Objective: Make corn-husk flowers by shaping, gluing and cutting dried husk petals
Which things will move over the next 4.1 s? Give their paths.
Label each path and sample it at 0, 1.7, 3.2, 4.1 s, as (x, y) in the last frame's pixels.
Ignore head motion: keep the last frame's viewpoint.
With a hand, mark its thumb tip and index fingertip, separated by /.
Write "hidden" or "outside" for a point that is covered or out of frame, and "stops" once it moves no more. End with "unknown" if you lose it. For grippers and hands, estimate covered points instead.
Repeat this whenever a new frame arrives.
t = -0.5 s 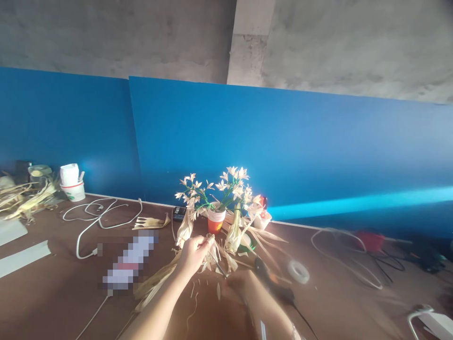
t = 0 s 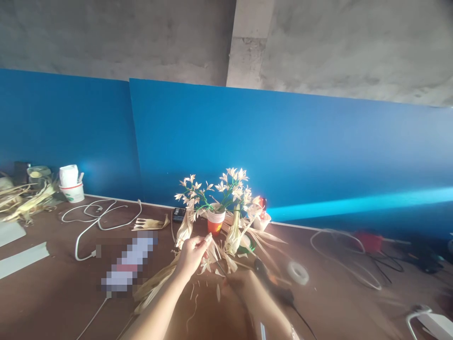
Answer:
right hand: (219, 287)/(221, 292) (221, 283)/(223, 287) (222, 286)/(225, 295) (222, 287)/(230, 301)

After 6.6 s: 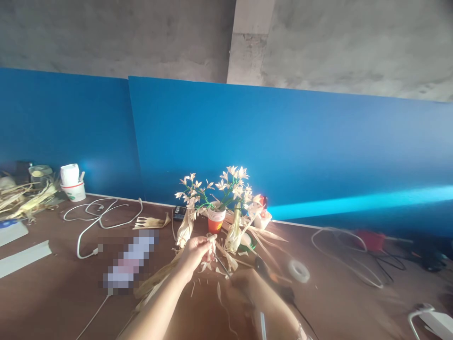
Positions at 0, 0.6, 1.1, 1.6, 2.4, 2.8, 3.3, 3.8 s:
metal scissors: (226, 270) (241, 261) (235, 263) (242, 261) (225, 266) (227, 263) stops
small dried corn-husk piece: (212, 241) (223, 251) (210, 236) (223, 249) (208, 232) (214, 237) stops
left hand: (217, 241)/(214, 245) (229, 248)/(223, 254) (214, 236)/(211, 240) (228, 245)/(222, 254) (212, 233)/(207, 242) (219, 239)/(215, 247) stops
right hand: (228, 286)/(233, 295) (225, 262)/(232, 259) (230, 268)/(228, 265) (227, 261)/(233, 257) (219, 277)/(220, 282) (221, 274)/(220, 280) stops

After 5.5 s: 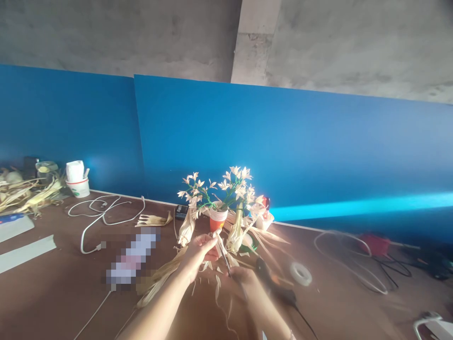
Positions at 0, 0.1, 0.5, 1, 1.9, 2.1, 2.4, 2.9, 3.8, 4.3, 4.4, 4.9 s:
metal scissors: hidden (227, 263) (226, 265) (226, 268) stops

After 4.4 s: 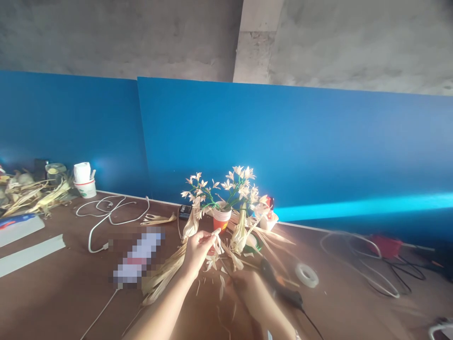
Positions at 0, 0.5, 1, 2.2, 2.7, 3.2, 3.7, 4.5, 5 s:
metal scissors: (228, 270) (228, 270) (228, 267) (230, 263) (231, 265) (231, 263) (245, 257) (243, 265) (253, 262)
left hand: (219, 235)/(215, 240) (219, 235)/(215, 239) (218, 234)/(214, 238) (218, 235)/(215, 238) (220, 235)/(216, 241) (222, 237)/(215, 243) (225, 241)/(219, 247) (220, 240)/(215, 243) (232, 251)/(228, 255)
right hand: (226, 287)/(227, 293) (229, 288)/(227, 293) (222, 284)/(226, 291) (225, 283)/(231, 290) (227, 282)/(231, 289) (226, 280)/(231, 291) (232, 266)/(235, 261) (236, 273)/(234, 265) (239, 261)/(242, 254)

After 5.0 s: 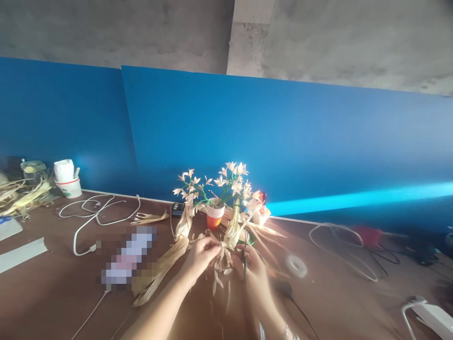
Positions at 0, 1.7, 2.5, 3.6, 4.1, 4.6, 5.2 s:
metal scissors: (246, 257) (251, 249) (243, 248) (228, 254) (238, 252) (248, 247) (246, 251)
small dried corn-husk piece: (216, 241) hidden (222, 238) (216, 239) hidden hidden (223, 251)
left hand: (225, 246)/(221, 251) (230, 261)/(234, 262) (224, 241)/(219, 247) (224, 241)/(219, 251) (237, 268)/(240, 274) (222, 253)/(226, 259) (227, 248)/(226, 268)
right hand: (232, 256)/(235, 249) (239, 254)/(241, 249) (231, 257)/(233, 254) (220, 268)/(226, 275) (236, 259)/(234, 273) (239, 256)/(236, 255) (232, 254)/(235, 254)

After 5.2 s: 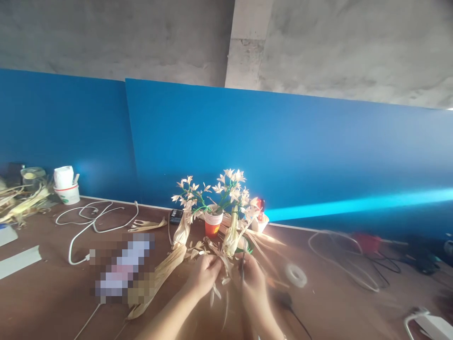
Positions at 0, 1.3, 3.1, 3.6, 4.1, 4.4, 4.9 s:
metal scissors: (243, 260) (221, 270) stops
small dried corn-husk piece: (221, 260) (207, 243) stops
left hand: (225, 257)/(224, 277) (211, 238)/(206, 251) (211, 237)/(207, 249) (212, 238)/(204, 251) (212, 238)/(209, 250) stops
right hand: (230, 263)/(233, 262) (211, 286)/(216, 292) (216, 289)/(215, 291) (213, 294)/(213, 293) (215, 290)/(214, 290) (214, 291)/(212, 291) (217, 297)/(216, 298)

